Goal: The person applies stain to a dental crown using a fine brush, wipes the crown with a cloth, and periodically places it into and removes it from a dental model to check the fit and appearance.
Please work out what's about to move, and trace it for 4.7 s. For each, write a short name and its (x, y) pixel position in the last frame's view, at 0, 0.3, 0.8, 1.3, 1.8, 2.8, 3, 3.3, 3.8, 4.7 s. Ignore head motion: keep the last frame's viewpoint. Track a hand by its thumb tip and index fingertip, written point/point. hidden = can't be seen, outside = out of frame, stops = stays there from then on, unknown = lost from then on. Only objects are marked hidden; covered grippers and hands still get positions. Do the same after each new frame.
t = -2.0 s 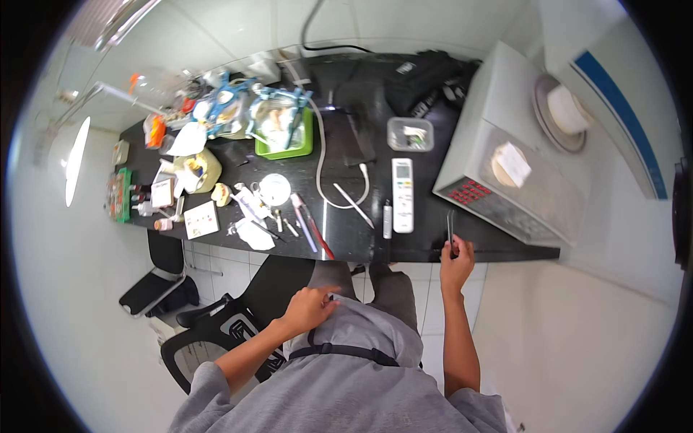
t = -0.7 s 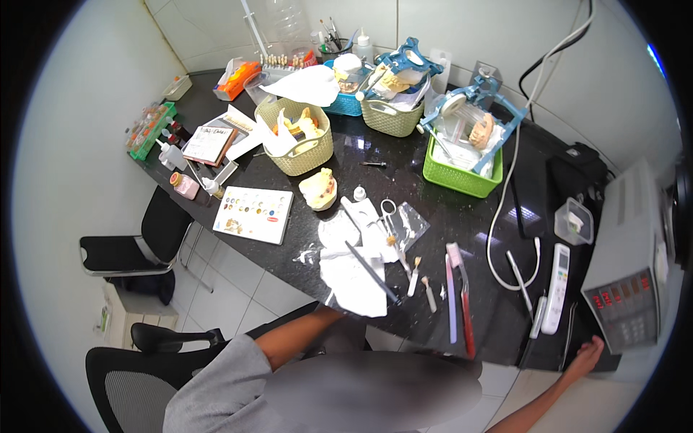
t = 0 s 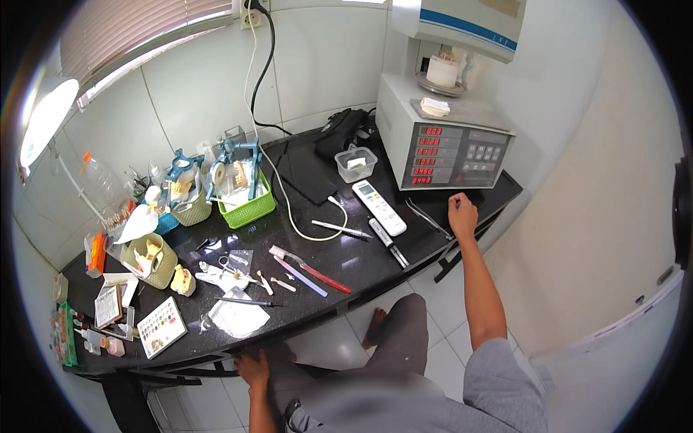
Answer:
soft white tissue: (139, 223) (139, 223) (139, 223) (139, 223) (138, 211) (145, 212) (145, 211) (143, 211) (150, 206) (150, 206)
dental model on metal hinge articulator: (156, 199) (156, 199) (156, 199) (156, 199) (156, 199) (154, 204) (154, 202) (154, 195) (142, 171) (262, 231)
left hand: (260, 354)/(240, 349) (238, 370)/(219, 369) (244, 362)/(233, 360) (113, 356)/(107, 349) (132, 216)/(126, 205) (140, 210)/(137, 208) (139, 209)/(136, 207) (135, 207)/(135, 205) (142, 187)/(148, 188) (244, 232)/(253, 224)
right hand: (453, 198)/(454, 201) (455, 200)/(456, 202) (467, 199)/(461, 200) (442, 182)/(435, 183) (154, 178)/(154, 171) (157, 219)/(159, 184) (158, 220)/(159, 185) (153, 213)/(159, 176) (141, 192)/(148, 148) (280, 246)/(266, 204)

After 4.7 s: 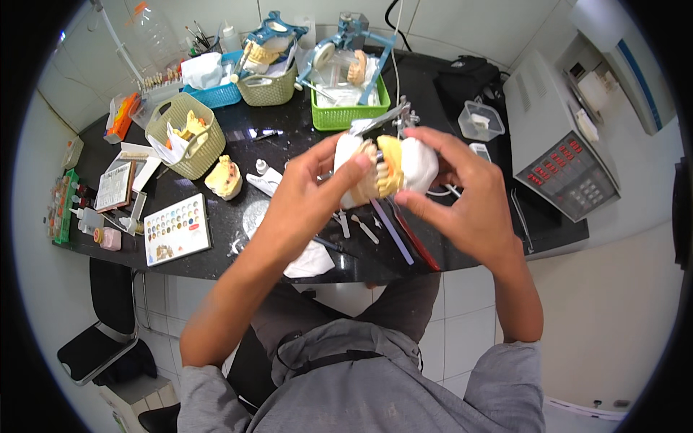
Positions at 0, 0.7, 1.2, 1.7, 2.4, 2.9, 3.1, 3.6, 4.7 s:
dental model on metal hinge articulator: (386, 165) (407, 165) (418, 169) (424, 170) (438, 175) (434, 177) stops
small dental crown: hidden hidden hidden hidden hidden hidden (443, 184) (473, 177) (442, 229)
left hand: (366, 159)/(368, 145) (370, 134)/(367, 140) (384, 130)/(375, 133) (395, 126)/(378, 137) (453, 203)/(443, 185) (427, 187)/(425, 179) (430, 181)/(429, 169) (429, 190)/(429, 181) (435, 240)/(446, 229)
right hand: (406, 198)/(414, 134) (427, 202)/(440, 156) (451, 195)/(451, 162) (476, 190)/(465, 167) (437, 212)/(457, 196) (462, 197)/(461, 176) (453, 195)/(447, 176) (476, 177)/(464, 169) (449, 237)/(435, 229)

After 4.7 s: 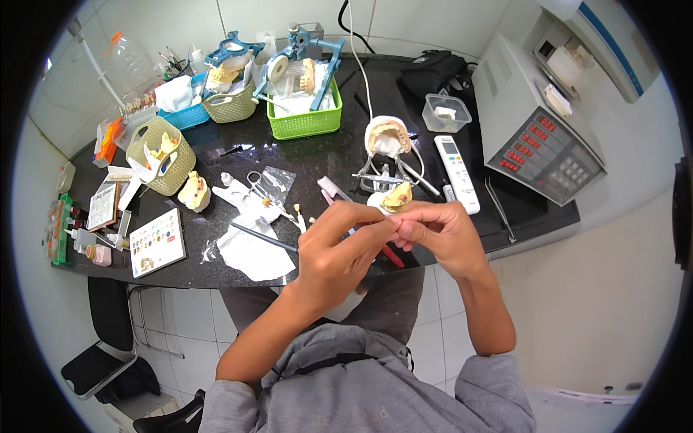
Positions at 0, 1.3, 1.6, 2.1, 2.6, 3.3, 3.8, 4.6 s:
small dental crown: (392, 222) hidden hidden (218, 272) hidden hidden (188, 275) hidden
dark-handled fine brush: (266, 238) (239, 235) (222, 220) (209, 253) (180, 259) hidden hidden (147, 276)
small black brush tip: (233, 150) (233, 150) (233, 150) (233, 150) (233, 150) (233, 150) (235, 148) (191, 247)
left hand: (386, 233)/(392, 220) (239, 299)/(231, 294) (214, 285)/(215, 277) (214, 268)/(231, 271) (222, 258)/(239, 259) (223, 293)/(234, 295) (182, 274)/(192, 269) (209, 305)/(213, 295)
right hand: (400, 229)/(387, 223) (290, 247)/(284, 233) (273, 231)/(266, 214) (259, 229)/(249, 219) (269, 273)/(276, 256) (270, 160)/(277, 159) (247, 145)/(246, 139) (195, 263)/(192, 253)

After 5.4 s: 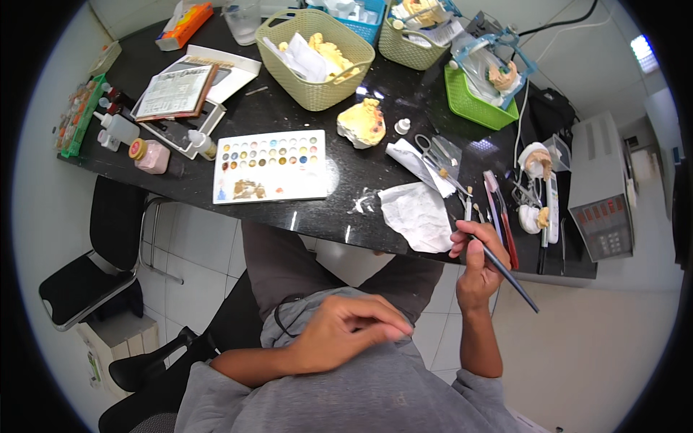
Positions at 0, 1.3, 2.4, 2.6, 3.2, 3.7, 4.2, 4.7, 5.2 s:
small dental crown: hidden hidden (315, 254) (330, 247) (341, 255) stops
dark-handled fine brush: (500, 266) outside (461, 250) (442, 259) (419, 252) (411, 250) (415, 251) stops
small black brush tip: hidden outside (420, 210) (411, 220) (376, 218) (370, 218) (373, 220) stops
left hand: (395, 331)/(406, 324) (259, 264)/(259, 254) (307, 252)/(311, 243) (323, 247)/(328, 237) (336, 258)/(339, 245) (338, 261)/(340, 247) (338, 260)/(340, 246) (336, 257)/(339, 244) (337, 253)/(342, 241)
right hand: (475, 236)/(462, 225) outside (451, 247)/(447, 230) (440, 257)/(436, 240) (393, 240)/(401, 228) (385, 242)/(394, 228) (387, 242)/(396, 230) (390, 240)/(398, 230) (393, 250)/(400, 235)

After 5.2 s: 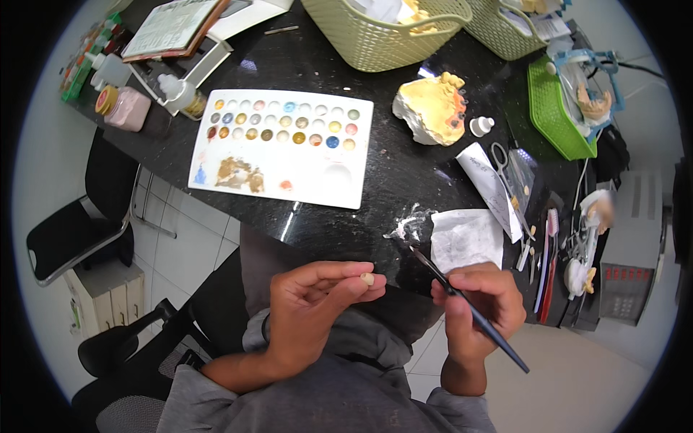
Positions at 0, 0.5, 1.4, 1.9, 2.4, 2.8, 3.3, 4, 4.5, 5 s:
dark-handled fine brush: (469, 307) (430, 339) (430, 335) (428, 335) (427, 334) (434, 334) (464, 302) (467, 301) (428, 335) (433, 332)
small black brush tip: (424, 261) (391, 294) (391, 291) (390, 293) (388, 292) (398, 291) (423, 249) (423, 249) (388, 293) (396, 292)
right hand: (435, 298)/(451, 283) (393, 312)/(408, 303) (395, 312)/(410, 303) (394, 312)/(408, 303) (396, 310)/(407, 303) (401, 311)/(420, 299) (431, 261)/(444, 263) (427, 266)/(442, 261) (390, 313)/(410, 303) (397, 313)/(415, 304)

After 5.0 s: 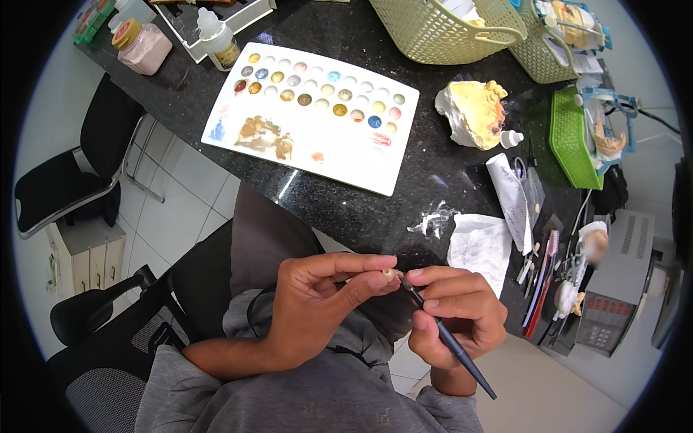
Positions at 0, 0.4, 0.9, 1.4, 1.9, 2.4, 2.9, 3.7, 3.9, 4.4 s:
small dental crown: (388, 275) (388, 275) (388, 275) (388, 275) (387, 276) (387, 274) (376, 275) (366, 286) (362, 277) (202, 225)
dark-handled fine brush: (445, 333) (441, 336) (442, 337) (441, 336) (441, 336) (441, 335) (444, 349) (545, 225) (540, 221) (540, 221)
right hand: (408, 311)/(429, 303) (404, 311)/(425, 303) (402, 310)/(423, 303) (402, 310)/(424, 304) (403, 307)/(425, 301) (408, 307)/(427, 302) (400, 325)/(422, 319) (539, 270)/(552, 249) (561, 258)/(575, 241) unknown

